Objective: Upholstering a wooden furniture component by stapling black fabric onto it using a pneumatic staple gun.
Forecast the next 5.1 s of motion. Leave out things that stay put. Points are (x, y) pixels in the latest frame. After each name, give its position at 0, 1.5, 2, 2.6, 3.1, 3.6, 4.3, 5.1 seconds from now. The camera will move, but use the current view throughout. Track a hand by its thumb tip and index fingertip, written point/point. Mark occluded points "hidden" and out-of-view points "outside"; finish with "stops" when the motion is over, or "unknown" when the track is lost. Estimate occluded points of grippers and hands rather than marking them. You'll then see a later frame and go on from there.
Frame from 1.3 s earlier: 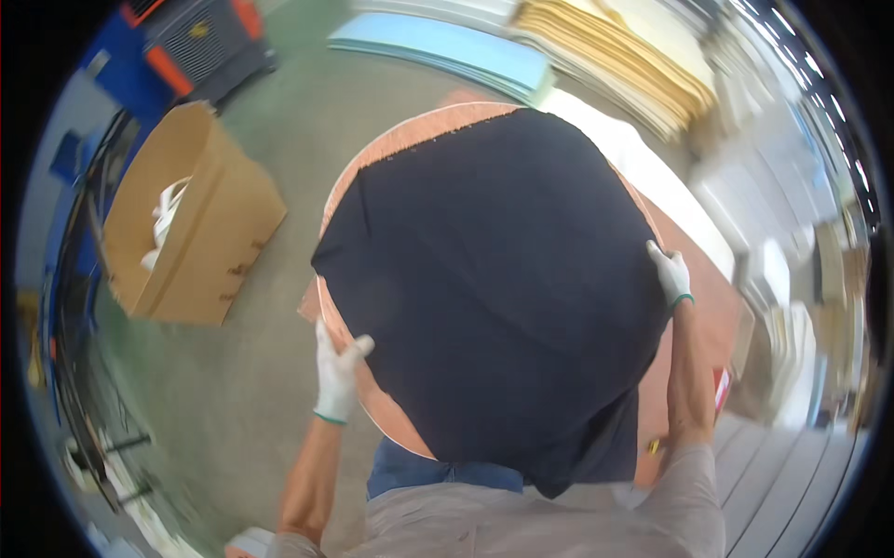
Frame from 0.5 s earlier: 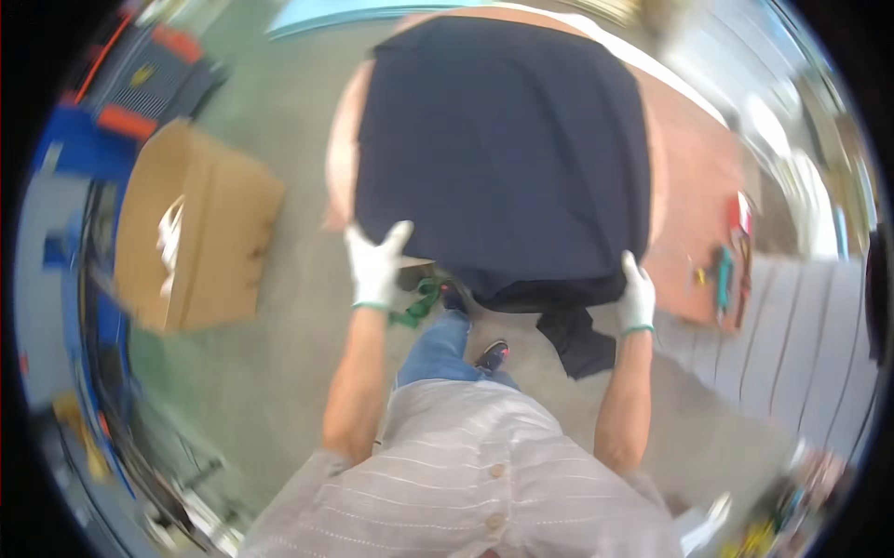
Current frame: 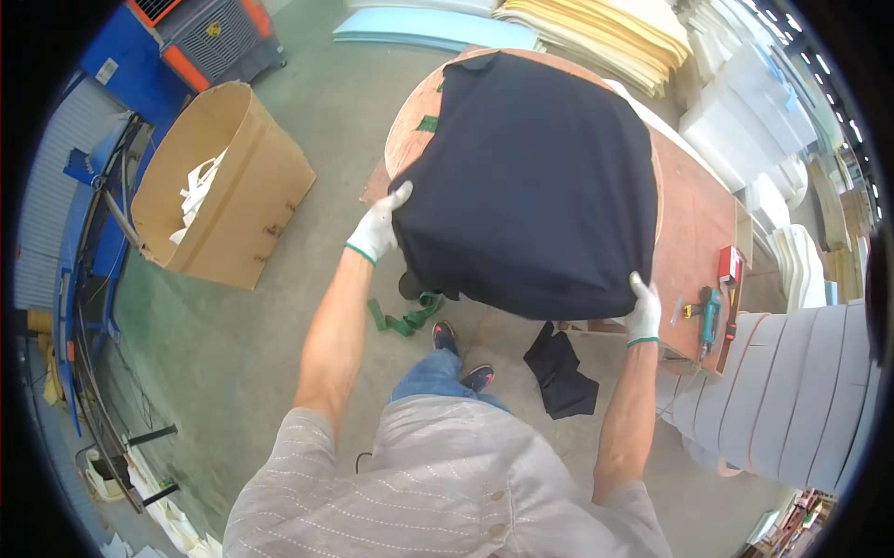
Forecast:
oval wooden seat frame: (522, 174) (530, 191) stops
large black fabric cover: (528, 184) (526, 178) (534, 176) (520, 206) (519, 209) (528, 204) (527, 211) (529, 201)
teal pneumatic staple gun: (708, 315) (708, 315) (708, 315) (715, 320) (722, 316) (594, 226) (556, 221) (497, 194)
left hand: (407, 182)/(419, 182) (428, 261)/(425, 243) (433, 246)/(425, 232) (411, 257)/(403, 240) (420, 263)/(420, 252) (439, 274)/(439, 262) (448, 277)/(450, 262) (460, 274)/(461, 258)
right hand: (631, 271)/(629, 266) (589, 314)/(590, 305) (592, 289)/(597, 290) (704, 335)/(711, 326) (721, 311)/(719, 315) (595, 256)/(594, 266) (561, 248)/(560, 263) (509, 229)/(509, 244)

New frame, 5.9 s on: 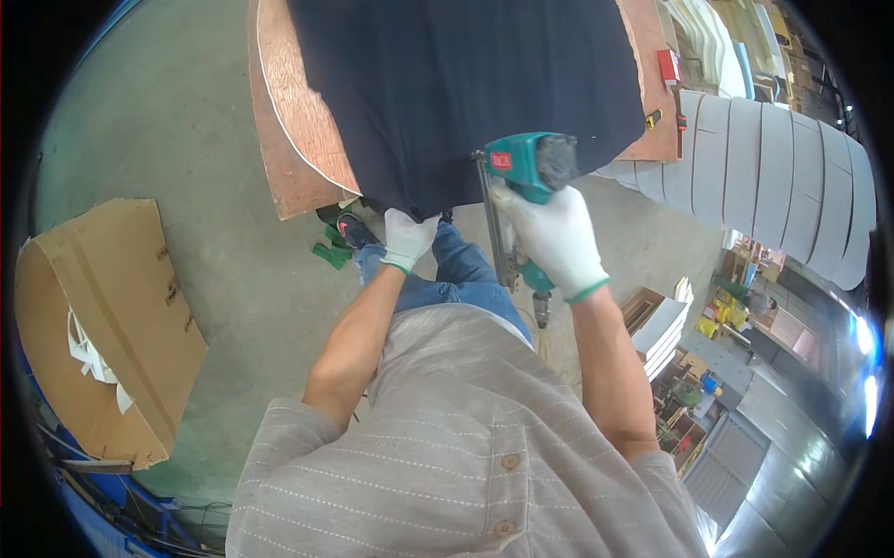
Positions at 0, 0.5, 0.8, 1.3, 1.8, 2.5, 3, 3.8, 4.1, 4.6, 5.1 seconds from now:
large black fabric cover: (468, 84) (464, 82) (458, 79) (433, 63) (426, 58) (423, 64) (445, 65) (449, 39) (454, 39) (455, 38) (451, 50)
teal pneumatic staple gun: (524, 188) (501, 190) (513, 195) (653, 230) (628, 119) (623, 124) stops
thin metal blade: (631, 121) (631, 121) (631, 121) (631, 121) (631, 121) (620, 144) (578, 142) (357, 168) (359, 173) (337, 189) (407, 164)
left hand: (439, 208)/(431, 194) (441, 206)/(430, 204) (438, 208)/(421, 190) (415, 206)/(398, 191) (367, 221)/(344, 218) (333, 254)/(326, 241) (312, 256)/(308, 239) (344, 191)/(333, 190) (344, 191)/(334, 192) (343, 194)/(334, 194) (348, 210)/(337, 208)
right hand: (497, 186)/(501, 199) (474, 189)/(476, 204) (486, 200)/(487, 202) (633, 223)/(637, 220) (604, 126)/(612, 116) (619, 154)/(617, 155) (675, 135)/(671, 131) (391, 160)/(377, 150) (393, 166)/(378, 161) (369, 177)/(358, 176) (435, 157)/(424, 156)

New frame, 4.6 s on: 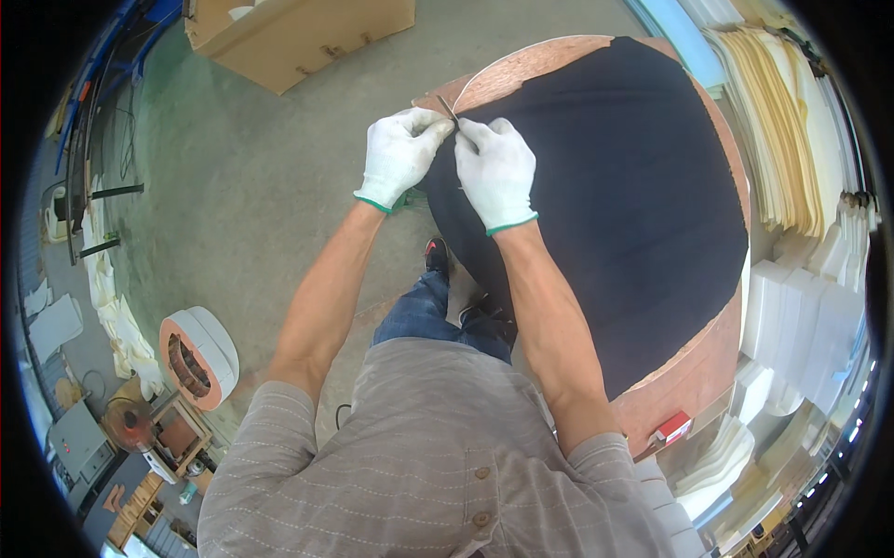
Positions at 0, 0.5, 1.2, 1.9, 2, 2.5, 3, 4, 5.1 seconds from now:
large black fabric cover: (608, 209) (595, 205) (593, 225) (600, 256) (601, 259) (599, 278) (622, 213) stops
thin metal blade: (448, 110) (481, 167) (526, 266) (554, 347) (556, 350) (560, 380) (541, 447) (551, 425) (385, 508)
black fabric offcut: hidden (446, 199) (411, 226) (350, 238) (348, 238) (362, 312) (402, 275) (451, 307) (415, 342)
left hand: (444, 126)/(442, 123) (433, 120)/(433, 115) (370, 161)/(366, 144) (69, 256)/(90, 227) (62, 266)/(82, 236) unknown
right hand: (463, 139)/(462, 129) (495, 193)/(493, 184) (539, 292)/(539, 281) (565, 372)/(568, 361) (566, 374)/(568, 363) (569, 406)/(571, 398) (533, 456)/(541, 454) (553, 445)/(557, 440) (373, 511)/(377, 510)

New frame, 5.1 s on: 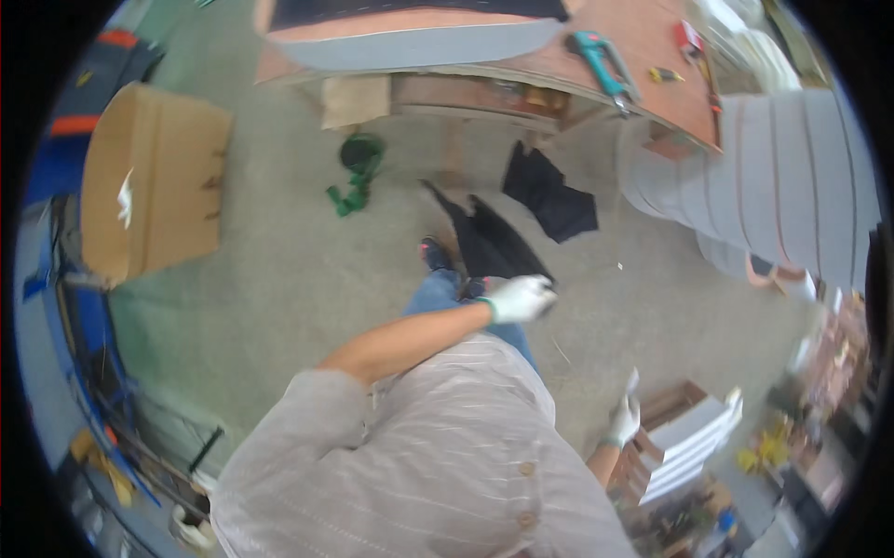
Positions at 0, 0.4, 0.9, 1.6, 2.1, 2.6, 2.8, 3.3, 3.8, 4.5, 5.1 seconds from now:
oval wooden seat frame: (416, 25) (416, 25) (416, 25) (416, 25) (416, 25) outside outside outside (453, 15) outside outside
large black fabric cover: (416, 8) (416, 8) (416, 8) (416, 8) (416, 8) outside outside outside (453, 10) outside outside
thin metal blade: (631, 382) (635, 384) (654, 285) (652, 126) (653, 113) (662, 106) stops
black fabric offcut: (492, 244) (529, 269) (525, 252) (525, 252) (525, 252) hidden hidden hidden hidden hidden hidden
left hand: (553, 298)/(546, 292) (524, 311)/(527, 287) (371, 212)/(365, 199) (319, 127)/(312, 125) (302, 97)/(284, 107) outside outside outside (318, 33)/(288, 50) (482, 26)/(482, 23) (472, 16)/outside
right hand: (626, 395)/(627, 391) (625, 392)/(626, 390) (568, 273)/(571, 271) (641, 138)/(642, 139) (665, 127)/(667, 139) (574, 67)/(557, 78) (550, 38)/(530, 60) (567, 5)/(577, 41) outside (512, 31)/(510, 13) (495, 11)/(482, 1)

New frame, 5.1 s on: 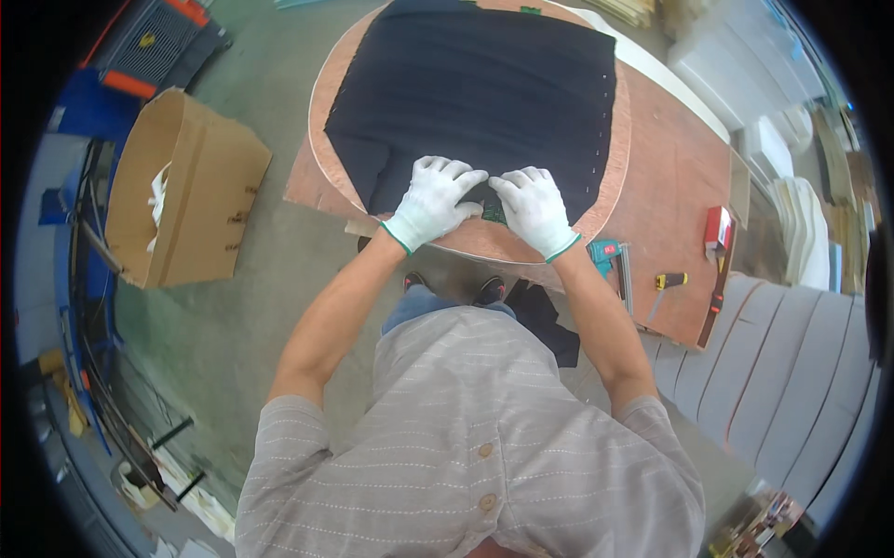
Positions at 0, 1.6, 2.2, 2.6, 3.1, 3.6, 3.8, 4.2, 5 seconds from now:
teal pneumatic staple gun: (610, 264) (610, 264) (610, 264) (610, 264) (611, 265) (645, 237) (634, 214) (636, 165) (640, 169)
left hand: (475, 200)/(481, 180) (529, 191)/(533, 189) (539, 228)/(543, 199) (531, 214)/(539, 210) (529, 217)/(548, 204) (536, 223)/(568, 208) (541, 223)/(572, 209) (543, 227)/(573, 212) (550, 224)/(574, 211)
right hand: (503, 197)/(492, 182) (556, 205)/(558, 174) (561, 215)/(558, 205) (602, 228)/(613, 215) (596, 285)/(617, 257) (633, 238)/(632, 242) (621, 211)/(625, 225) (627, 164)/(632, 180) (626, 164)/(635, 183)

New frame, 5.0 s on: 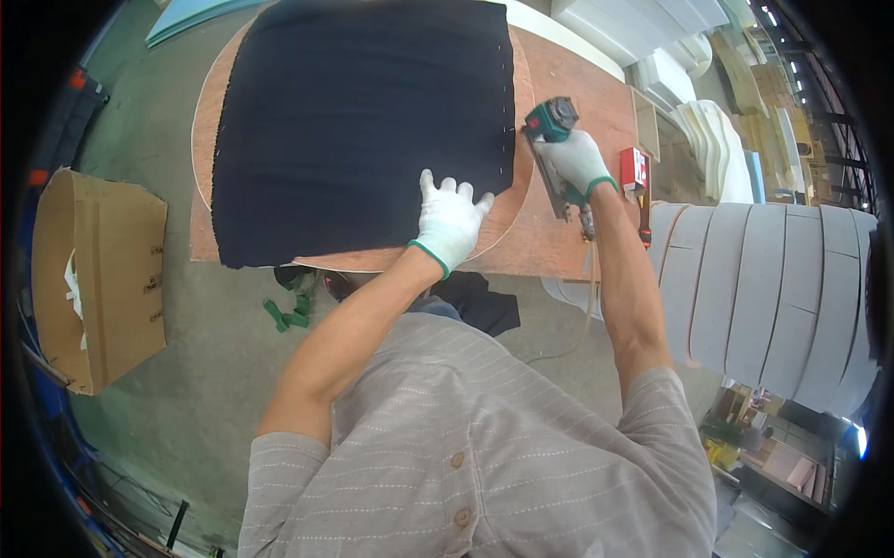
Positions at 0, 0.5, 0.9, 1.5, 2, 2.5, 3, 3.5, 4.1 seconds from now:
large black fabric cover: (363, 128) (359, 132) (361, 131) (360, 133) (357, 139) (353, 142) (350, 142) (351, 143) (341, 146)
teal pneumatic staple gun: (550, 142) (547, 176) (538, 206) (509, 203) (479, 214) (439, 228) (431, 234) (393, 235) (379, 257)
left hand: (466, 216)/(486, 195) (460, 217)/(484, 194) (461, 219)/(484, 196) (456, 248)/(468, 218) (443, 273)/(457, 249) (398, 246)/(405, 225) (393, 247)/(393, 232) (376, 277)/(397, 246) (351, 268)/(371, 246)
right hand: (534, 138)/(544, 154) (534, 175)/(543, 192) (533, 208)/(538, 219) (513, 217)/(523, 223) (498, 233)/(506, 228) (478, 240)/(487, 234) (475, 242)/(487, 241) (449, 256)/(462, 251) (443, 274)/(452, 266)

